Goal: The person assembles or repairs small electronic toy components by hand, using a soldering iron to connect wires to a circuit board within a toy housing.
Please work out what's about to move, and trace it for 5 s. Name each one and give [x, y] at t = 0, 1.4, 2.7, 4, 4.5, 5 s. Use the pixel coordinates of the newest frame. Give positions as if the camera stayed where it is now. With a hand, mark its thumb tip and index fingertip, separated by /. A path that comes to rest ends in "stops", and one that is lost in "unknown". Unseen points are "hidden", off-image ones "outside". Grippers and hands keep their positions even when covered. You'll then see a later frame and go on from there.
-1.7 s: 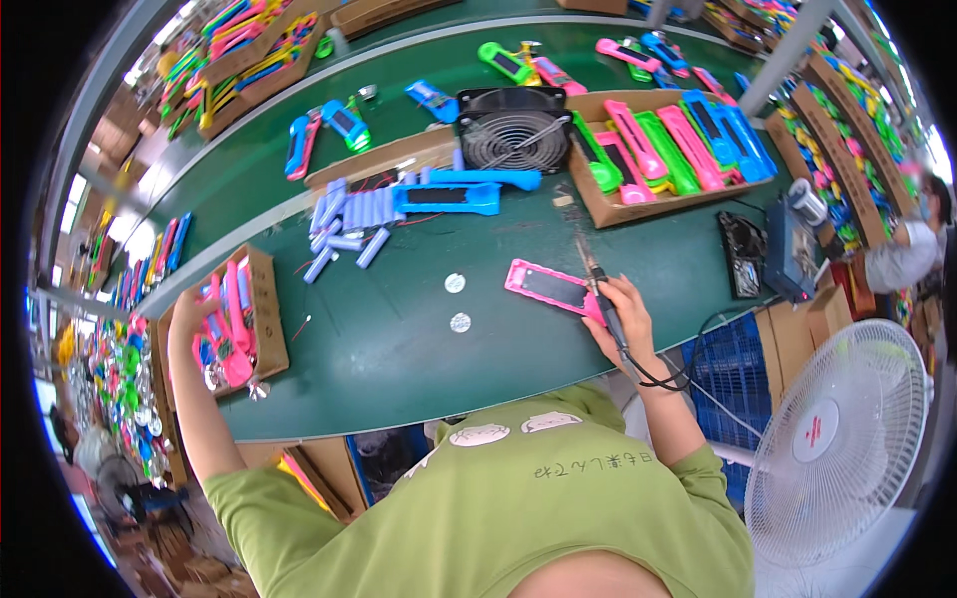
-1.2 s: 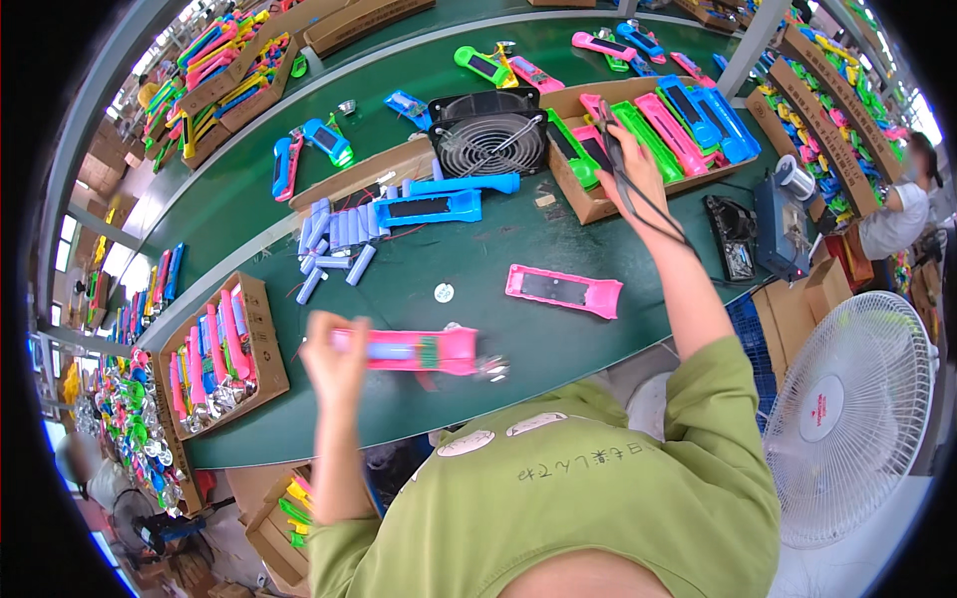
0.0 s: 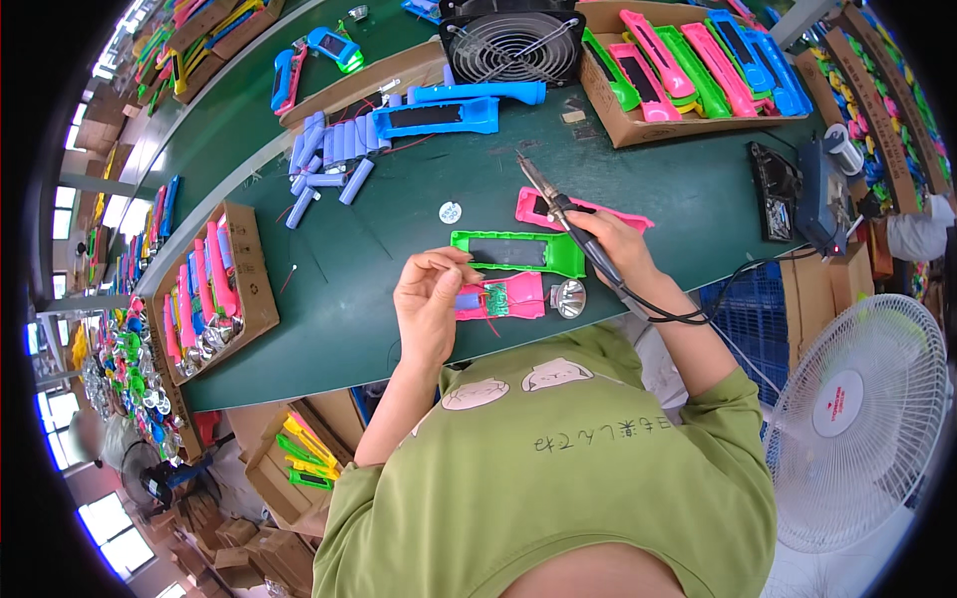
soldering iron: [580, 236] [566, 244] [590, 258] [616, 259] [557, 291] [559, 269]
green shell with solar panel: [517, 251] [497, 252] [503, 252] [489, 236] stops
left hand: [461, 276]/[453, 270] [457, 249]/[457, 249] [508, 294]/[519, 284] [497, 262]/[499, 258] [497, 262]/[499, 258] [488, 310]/[496, 296]
right hand: [582, 246]/[572, 212] [556, 247]/[553, 237] [571, 273]/[574, 226] [591, 264]/[592, 249] [530, 326]/[546, 255] [534, 303]/[543, 237]

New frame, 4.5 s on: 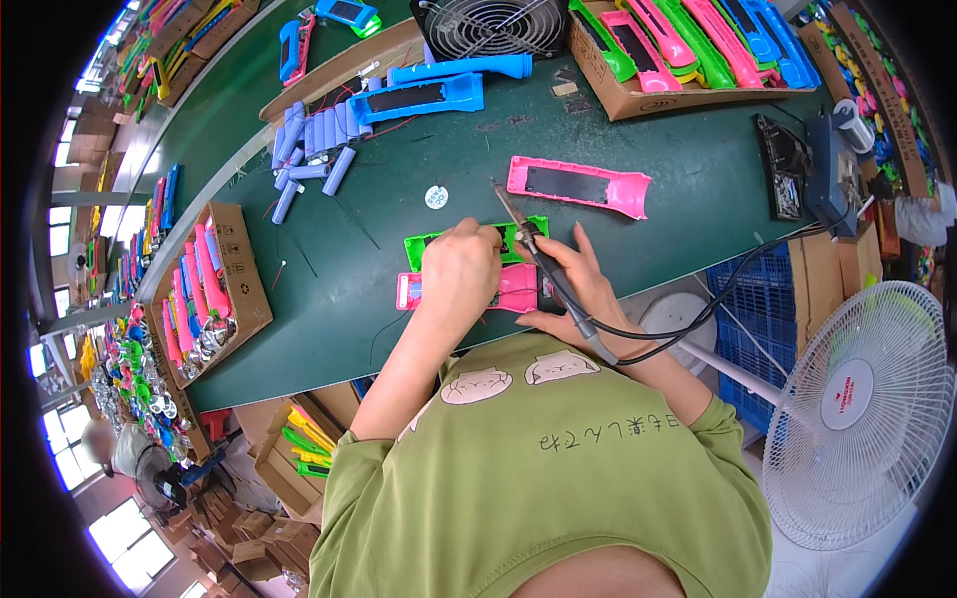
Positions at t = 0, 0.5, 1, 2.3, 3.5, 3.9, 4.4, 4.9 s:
soldering iron: [553, 278] [555, 254] [606, 291] [617, 285] [624, 291] [622, 295] [616, 291] [650, 268]
pink flashlight body with battery and circuit board: [473, 289] [481, 268] stops
left hand: [489, 248]/[491, 243] [481, 299]/[489, 285] [490, 277]/[487, 271] [482, 281]/[476, 276] [482, 294]/[493, 272] [486, 297]/[494, 277] [488, 299]/[496, 279] [475, 279]/[480, 259]
right hand: [526, 315]/[540, 240] [530, 290]/[536, 220] [573, 298]/[582, 271] [592, 288]/[599, 266] [595, 293]/[599, 272] [590, 298]/[597, 275] [586, 293]/[591, 274] [628, 269]/[637, 244]

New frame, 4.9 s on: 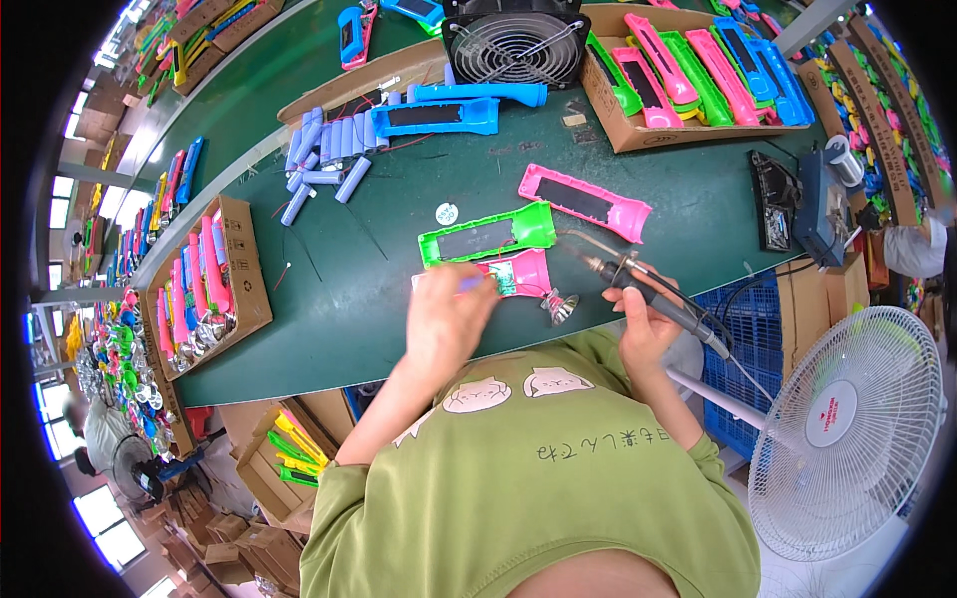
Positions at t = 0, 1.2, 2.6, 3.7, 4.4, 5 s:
soldering iron: [646, 293] [660, 248] [691, 246] [555, 219] [577, 282] [575, 271]
pink flashlight body with battery and circuit board: [484, 280] [303, 32] [332, 55] stops
green shell with solar panel: [486, 236] [283, 32] [314, 55] stops
pink flashlight body with battery and circuit board: hidden [228, 275] [226, 282] [445, 308] [461, 323] [461, 323]
blue shell with solar panel: [434, 117] [434, 117] [434, 117] [477, 184] [503, 274] [486, 285]
left hand: [479, 295]/[486, 277] [319, 53]/[293, 56] [219, 253]/[211, 241] [405, 285]/[395, 294] [471, 297]/[471, 293] [443, 282]/[442, 282]
right hand: [625, 293]/[634, 271] [624, 252]/[648, 215] [653, 235]/[669, 210] [558, 230]/[539, 195] [566, 292]/[559, 263] [548, 279]/[547, 264]

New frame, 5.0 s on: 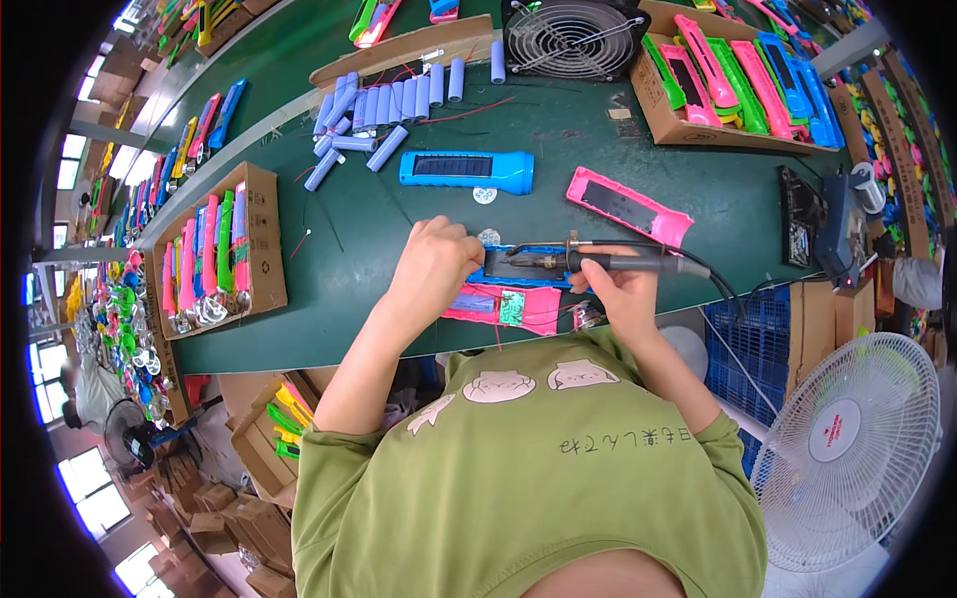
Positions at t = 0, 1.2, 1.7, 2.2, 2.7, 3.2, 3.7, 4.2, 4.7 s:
soldering iron: [610, 262] [629, 284] [630, 284] [619, 282] [630, 290] [637, 260] [641, 267] [571, 297] [591, 267]
pink flashlight body with battery and circuit board: [498, 306] [498, 306] [498, 306] [498, 306] [498, 306] [498, 306] [498, 306] [498, 306] [512, 272]
blue shell with solar panel: [517, 268] [538, 267] [535, 266] [525, 264] [508, 260] stops
left hand: [473, 261]/[472, 261] [475, 263]/[476, 265] [467, 271]/[474, 266] [513, 302]/[522, 288] [513, 270]/[516, 265] [516, 263]/[514, 263] [515, 262]/[514, 261] [514, 263]/[513, 261] [517, 301]/[524, 290]
right hand: [583, 268]/[582, 253] [603, 287]/[618, 261] [597, 297]/[617, 251] [587, 291]/[602, 247] [596, 292]/[607, 260] [610, 264]/[609, 251] [614, 271]/[612, 256] [541, 332]/[554, 264] [562, 293]/[568, 230]

